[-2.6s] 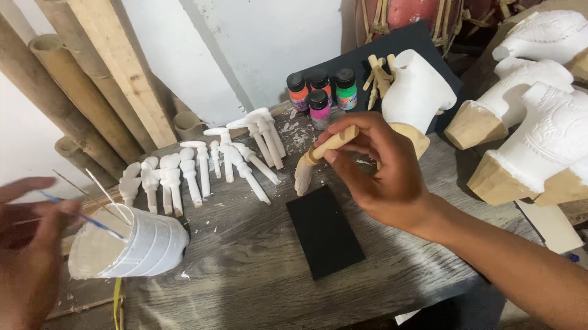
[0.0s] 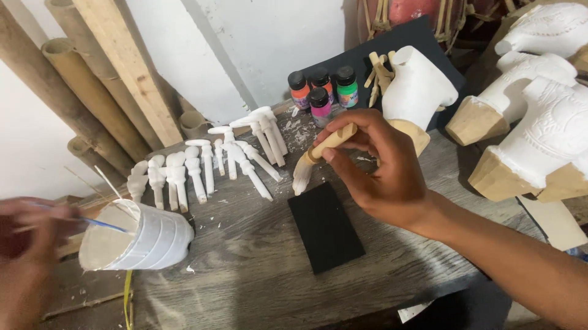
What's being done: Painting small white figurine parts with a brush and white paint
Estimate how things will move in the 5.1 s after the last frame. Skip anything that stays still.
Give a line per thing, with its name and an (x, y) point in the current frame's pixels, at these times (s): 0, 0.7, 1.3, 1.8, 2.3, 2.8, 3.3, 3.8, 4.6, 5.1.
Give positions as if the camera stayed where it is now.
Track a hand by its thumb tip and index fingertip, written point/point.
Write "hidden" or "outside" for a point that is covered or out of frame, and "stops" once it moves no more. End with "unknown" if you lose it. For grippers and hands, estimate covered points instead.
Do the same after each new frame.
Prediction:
thin blue paintbrush: (92, 222) (72, 217) (74, 222) (75, 225) (57, 221) (116, 152) (234, 153) (238, 159) (238, 163) (232, 162)
carved wooden figurine arm: (318, 152) (315, 154) (315, 152) (315, 153) (315, 151) (319, 149) (319, 140) (311, 147) stops
left hand: (84, 210)/(55, 209) (34, 208)/(47, 210) unknown

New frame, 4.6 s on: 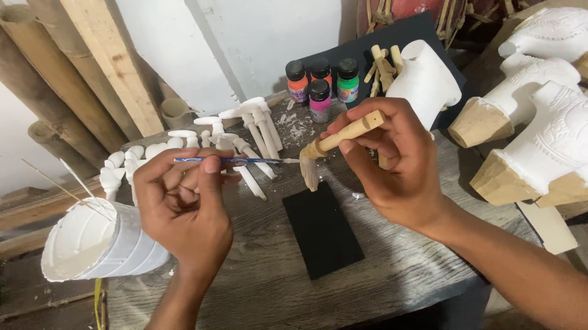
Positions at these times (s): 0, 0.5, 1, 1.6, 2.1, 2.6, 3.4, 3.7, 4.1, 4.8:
thin blue paintbrush: (239, 159) (232, 159) (234, 157) (231, 160) (241, 164) (243, 168) (243, 170) (242, 174) (240, 169) (240, 176)
left hand: (206, 161)/(185, 158) (197, 160)/(175, 157) (204, 157)/(179, 155) (195, 162)/(171, 160) (214, 169)/(189, 169) (215, 173)/(192, 176) (210, 181)/(186, 186) stops
right hand: (344, 142)/(349, 121) (344, 143)/(349, 118) (347, 141)/(356, 109) (346, 147)/(353, 115) (347, 144)/(357, 112) (349, 137)/(360, 111) stops

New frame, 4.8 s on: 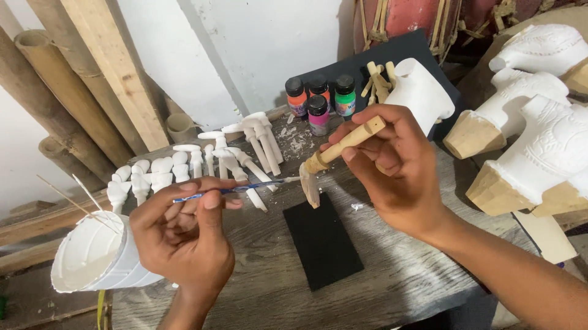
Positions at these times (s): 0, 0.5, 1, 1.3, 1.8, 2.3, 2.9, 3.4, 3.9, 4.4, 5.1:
left hand: (209, 193)/(186, 197) (208, 193)/(187, 196) (205, 193)/(182, 199) (213, 194)/(191, 197) (210, 193)/(188, 195) (200, 194)/(176, 199) (204, 194)/(182, 197) (212, 195)/(191, 197) (218, 197)/(195, 196) (213, 197)/(195, 190) (215, 195)/(199, 188)

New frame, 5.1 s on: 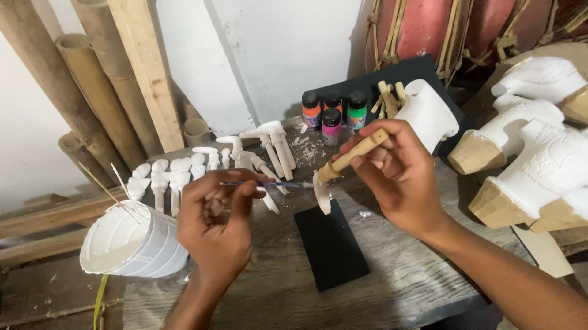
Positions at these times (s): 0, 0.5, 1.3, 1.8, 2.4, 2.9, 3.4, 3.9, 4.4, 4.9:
thin blue paintbrush: (267, 184) (271, 183) (276, 192) (268, 192) stops
left hand: (248, 187)/(235, 180) (251, 188)/(238, 184) (260, 190)/(249, 183) (246, 190)/(236, 185) (239, 190)/(221, 185) (237, 192)/(218, 187) (245, 199)/(226, 194) (242, 197)/(223, 195) (244, 198)/(227, 193) (243, 192)/(224, 187)
right hand: (354, 161)/(363, 137) (353, 161)/(360, 140) (353, 163)/(358, 140) (354, 162)/(362, 138) (360, 156)/(369, 132) (361, 155)/(368, 132) (366, 150)/(373, 129) stops

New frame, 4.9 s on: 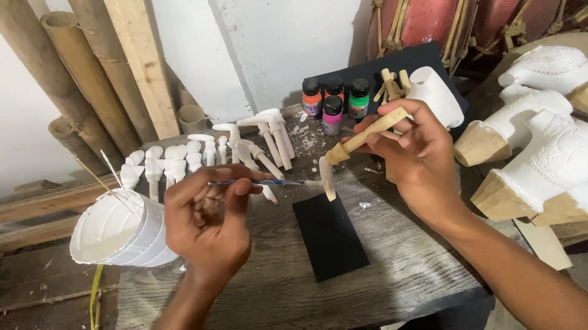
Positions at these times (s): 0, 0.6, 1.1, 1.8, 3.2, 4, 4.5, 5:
thin blue paintbrush: (265, 182) (251, 175) (263, 179) (268, 183) (262, 184) (263, 179) (262, 184) (265, 190)
left hand: (242, 181)/(221, 175) (222, 174)/(200, 171) (235, 177)/(214, 172) (241, 182)/(222, 180) (235, 180)/(212, 185) (235, 168)/(207, 167) (232, 178)/(205, 179) (237, 186)/(207, 194)

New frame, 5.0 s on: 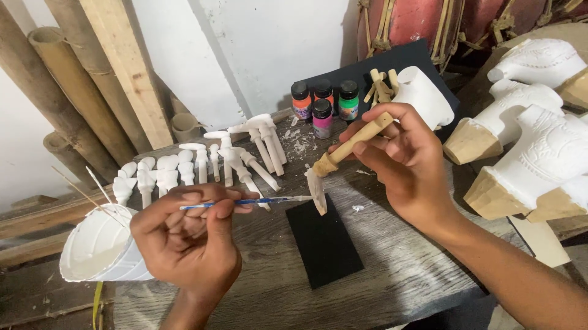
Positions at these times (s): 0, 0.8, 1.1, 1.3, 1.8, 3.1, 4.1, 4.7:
thin blue paintbrush: (247, 202) (247, 210) (251, 210) (253, 210) (242, 205) (253, 208) (248, 201) (279, 205)
carved wooden figurine arm: (335, 157) (335, 155) (324, 174) (325, 172) (324, 174) (330, 164) (332, 162) (321, 178)
left hand: (219, 199)/(187, 209) (220, 211)/(189, 220) (235, 218)/(202, 221) (235, 213)/(209, 215) (214, 208)/(190, 212) (226, 204)/(196, 201) (219, 195)/(192, 194) (260, 184)/(240, 171)
right hand: (356, 146)/(365, 121) (355, 146)/(364, 121) (339, 163)/(344, 139) (340, 161)/(344, 137) (339, 162)/(343, 140) (349, 153)/(354, 129) (348, 151)/(355, 130) (338, 169)/(342, 142)

